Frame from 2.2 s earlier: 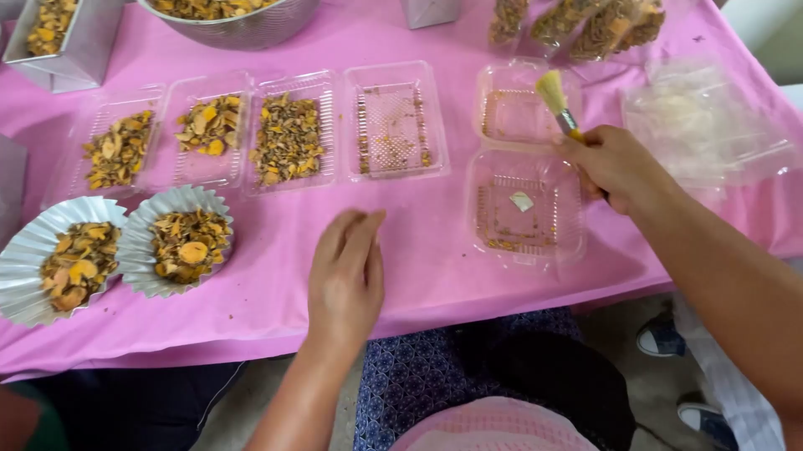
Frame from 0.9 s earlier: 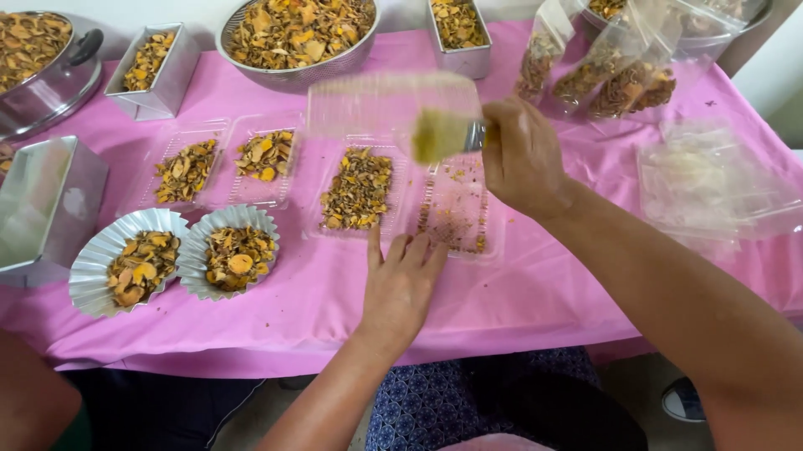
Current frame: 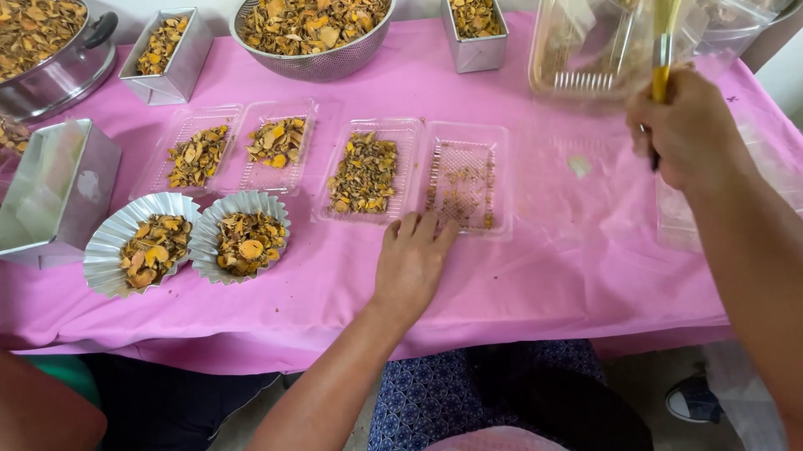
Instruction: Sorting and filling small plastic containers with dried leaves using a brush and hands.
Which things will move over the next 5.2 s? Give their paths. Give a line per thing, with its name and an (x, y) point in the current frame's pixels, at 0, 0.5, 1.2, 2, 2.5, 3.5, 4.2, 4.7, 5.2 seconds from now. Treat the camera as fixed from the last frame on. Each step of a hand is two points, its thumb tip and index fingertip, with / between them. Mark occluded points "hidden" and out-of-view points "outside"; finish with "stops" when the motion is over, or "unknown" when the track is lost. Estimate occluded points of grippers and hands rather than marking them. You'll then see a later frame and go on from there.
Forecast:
yellow-handled paintbrush: (661, 69) (631, 180) (666, 165) (721, 196) (723, 252) (604, 195) (518, 246) (539, 266) (545, 318)
square clear clamshell container with white label: (587, 110) (603, 204) stops
rectangular clear clamshell container of dried slices: (417, 175) (412, 163) (419, 172) (434, 187) (435, 186) (420, 181) stops
left hand: (438, 240)/(447, 226) (402, 213)/(433, 186) (430, 234)/(441, 232) (508, 236)/(517, 272) (410, 258)/(427, 224) (374, 219)/(395, 195) (373, 220)/(394, 209) (385, 225)/(407, 202) (374, 225)/(394, 207)
right hand: (637, 112)/(639, 111) (616, 197)/(611, 201) (656, 182)/(647, 184) (703, 213)/(687, 189) (686, 255)/(689, 221) (621, 212)/(613, 199) (545, 252)/(557, 274) (589, 252)/(598, 278) (586, 308)/(549, 319)

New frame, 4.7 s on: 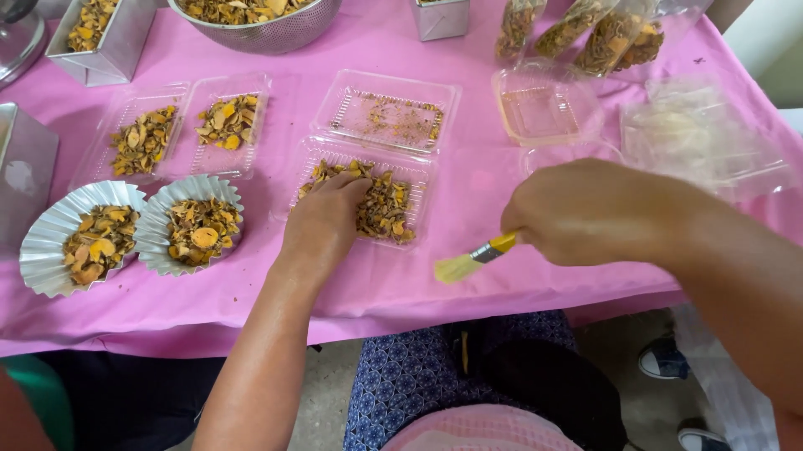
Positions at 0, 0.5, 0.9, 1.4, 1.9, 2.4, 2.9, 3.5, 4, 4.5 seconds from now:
yellow-handled paintbrush: (502, 243) (510, 295) (582, 258) (515, 271) (553, 242) (584, 224) (538, 207) (556, 191) (526, 179) (452, 109)
square clear clamshell container with white label: (556, 135) (556, 135) (564, 154) (522, 171) (512, 166) stops
rectangular clear clamshell container of dried slices: (376, 155) (376, 155) (375, 158) (380, 158) (385, 159) (375, 141) (377, 142) (366, 127) stops
left hand: (347, 208)/(370, 182) (334, 209)/(356, 188) (394, 280)/(408, 254) (429, 247)/(433, 237) (367, 221)/(399, 197) (379, 196)/(395, 169) (360, 182)/(382, 176) (362, 195)/(371, 195) (358, 136)/(363, 111) (351, 118)/(359, 99)
right hand: (552, 226)/(560, 252) (550, 283)/(515, 296) (597, 271)/(588, 228) (545, 275)/(517, 259) (569, 254)/(553, 225) (586, 239)/(579, 213) (560, 225)/(538, 197) (586, 218)/(560, 164) (554, 201)/(523, 158) (491, 102)/(451, 109)

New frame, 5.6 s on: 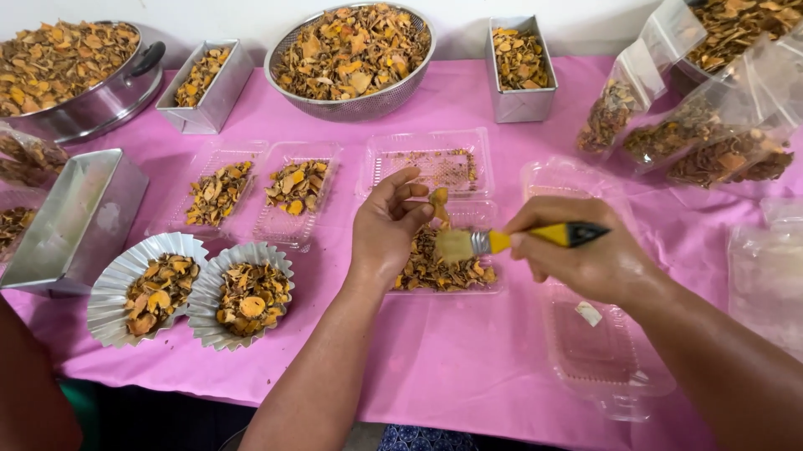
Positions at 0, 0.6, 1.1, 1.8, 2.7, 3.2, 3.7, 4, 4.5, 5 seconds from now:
yellow-handled paintbrush: (504, 239) (520, 199) (503, 194) (509, 249) (617, 179) (627, 182) (594, 198) (566, 174) (551, 217) (545, 223)
large irregular yellow dried slice: (439, 202) (461, 202) (481, 215) (446, 208) (469, 221) (615, 365) stops
left hand: (431, 210)/(417, 172) (444, 214)/(443, 168) (463, 212)/(459, 189) (443, 209)/(444, 199) (454, 222)/(460, 214) (497, 231)/(519, 225) (397, 266)/(420, 272) (422, 259)/(434, 261) (402, 253)/(433, 257) (442, 248)/(450, 235)
right hand: (508, 243)/(506, 240) (517, 225)/(503, 199) (505, 224)/(486, 222) (511, 257)/(491, 252) (633, 185)/(614, 177) (634, 193)/(613, 174) (598, 205)/(584, 188) (569, 179)/(552, 163) (553, 226)/(535, 208) (550, 234)/(529, 216)

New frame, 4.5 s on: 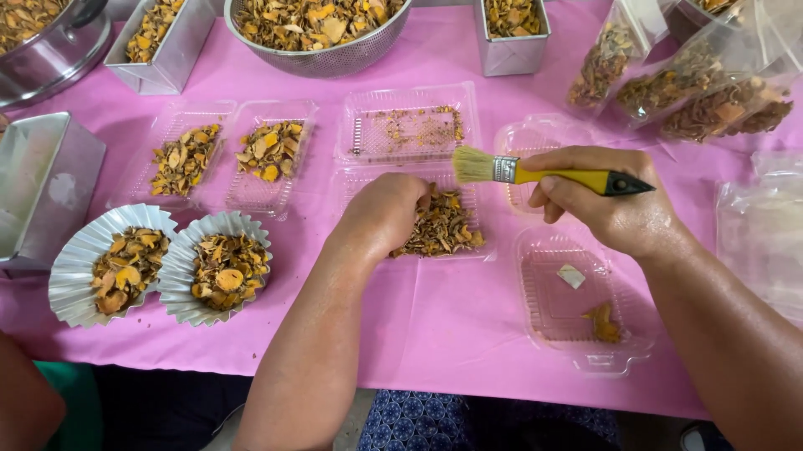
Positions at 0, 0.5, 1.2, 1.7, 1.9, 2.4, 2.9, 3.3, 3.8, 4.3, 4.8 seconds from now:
yellow-handled paintbrush: (542, 174) (535, 180) (540, 178) (534, 199) (528, 196) (572, 168) (620, 122) (601, 134) (584, 145) (551, 177) (527, 198)
small brown dried slice: hidden hidden hidden (443, 181) (443, 174) (465, 176) (525, 228) (559, 272) stops
left hand: (386, 217)/(419, 220) (428, 212)/(436, 197) (427, 204)/(433, 201) (437, 179)/(444, 183) (442, 175)/(446, 169) (451, 171)/(460, 170) (528, 231)/(533, 229) (479, 238)/(498, 246) (449, 215)/(450, 221) (434, 174)/(440, 172) (439, 177)/(445, 167)
right hand: (544, 183)/(526, 165) (541, 192)/(519, 173) (544, 186)/(523, 169) (536, 215)/(514, 197) (529, 209)/(508, 192) (584, 169)/(562, 163) (636, 125)/(613, 112) (612, 139)/(582, 126) (595, 150)/(568, 138) (554, 190)/(537, 172) (535, 211)/(507, 191)

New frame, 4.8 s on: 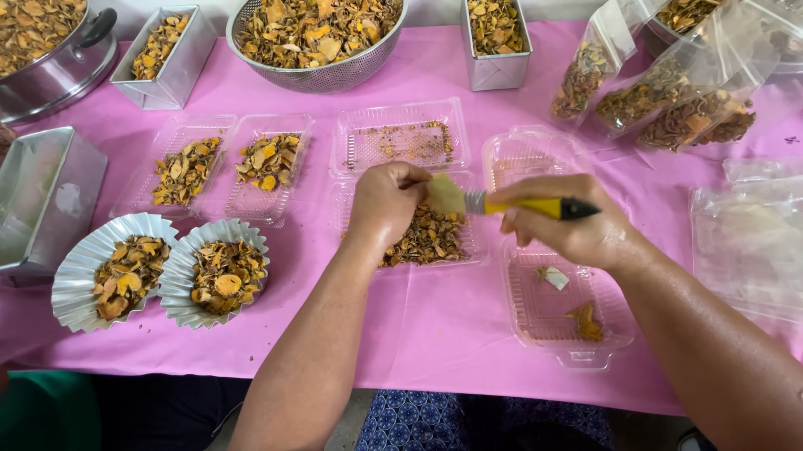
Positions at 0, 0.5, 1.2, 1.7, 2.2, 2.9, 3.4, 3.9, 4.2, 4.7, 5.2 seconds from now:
yellow-handled paintbrush: (508, 204) (541, 174) (541, 178) (572, 132) (581, 137) (569, 151) (574, 149) (575, 149) (551, 174) (552, 181) (559, 168)
round tan dried slice: (427, 183) (436, 174) (442, 163) (553, 300) stops
small orange dried slice: hidden hidden (444, 171) (559, 332) stops
small yellow-brown dried slice: hidden hidden hidden hidden hidden hidden hidden hidden (434, 200) (442, 187) (455, 191)
left hand: (428, 186)/(434, 176) (439, 172)/(442, 166) (435, 167)/(436, 153) (542, 305)/(539, 308) (429, 210)/(427, 213) (409, 212)/(431, 218) (443, 232)/(452, 210) (422, 211)/(428, 217) (429, 201)/(442, 175) (438, 192)/(439, 153) (448, 193)/(454, 129)
right hand: (516, 216)/(490, 198) (554, 174)/(532, 174) (551, 174)/(532, 177) (570, 142)/(565, 123) (587, 122)/(573, 126) (573, 134)/(560, 141) (576, 132)/(562, 140) (577, 130)/(562, 140) (533, 174)/(539, 168) (521, 174)/(513, 165) (542, 158)/(533, 151)

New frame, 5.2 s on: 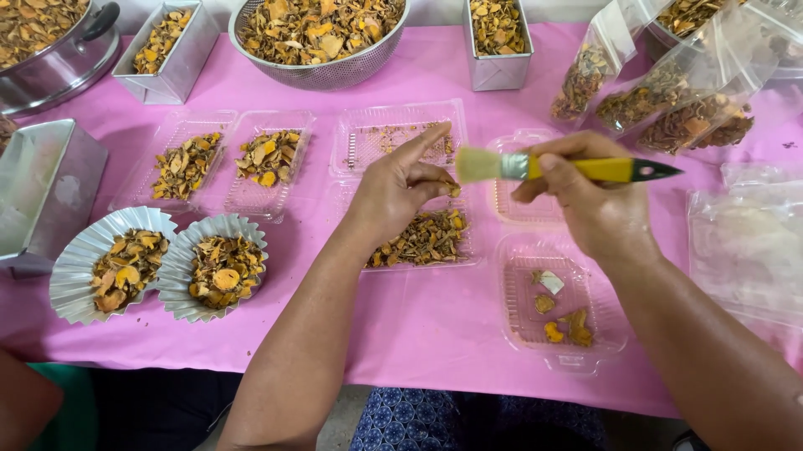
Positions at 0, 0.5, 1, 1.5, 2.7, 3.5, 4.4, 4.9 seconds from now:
yellow-handled paintbrush: (557, 168) (545, 190) (574, 158) (583, 145) (557, 165) (551, 164) (599, 138) (592, 143)
small yellow-brown dried slice: (453, 189) (441, 183) (458, 192) (563, 294) stops
small yellow dried slice: hidden hidden hidden hidden (440, 200) (448, 171) (561, 306) (561, 306)
left hand: (447, 192)/(453, 128) (430, 185)/(432, 111) (452, 200)/(470, 169) (544, 284)/(564, 280) (431, 197)/(442, 199) (443, 176)/(446, 166) (408, 233)/(454, 236) (422, 224)/(425, 232)
right hand: (541, 158)/(531, 150) (523, 186)/(513, 178) (554, 147)/(542, 141) (568, 134)/(562, 138) (540, 155)/(535, 159) (536, 156)/(525, 152) (590, 130)/(590, 135) (581, 132)/(577, 138)

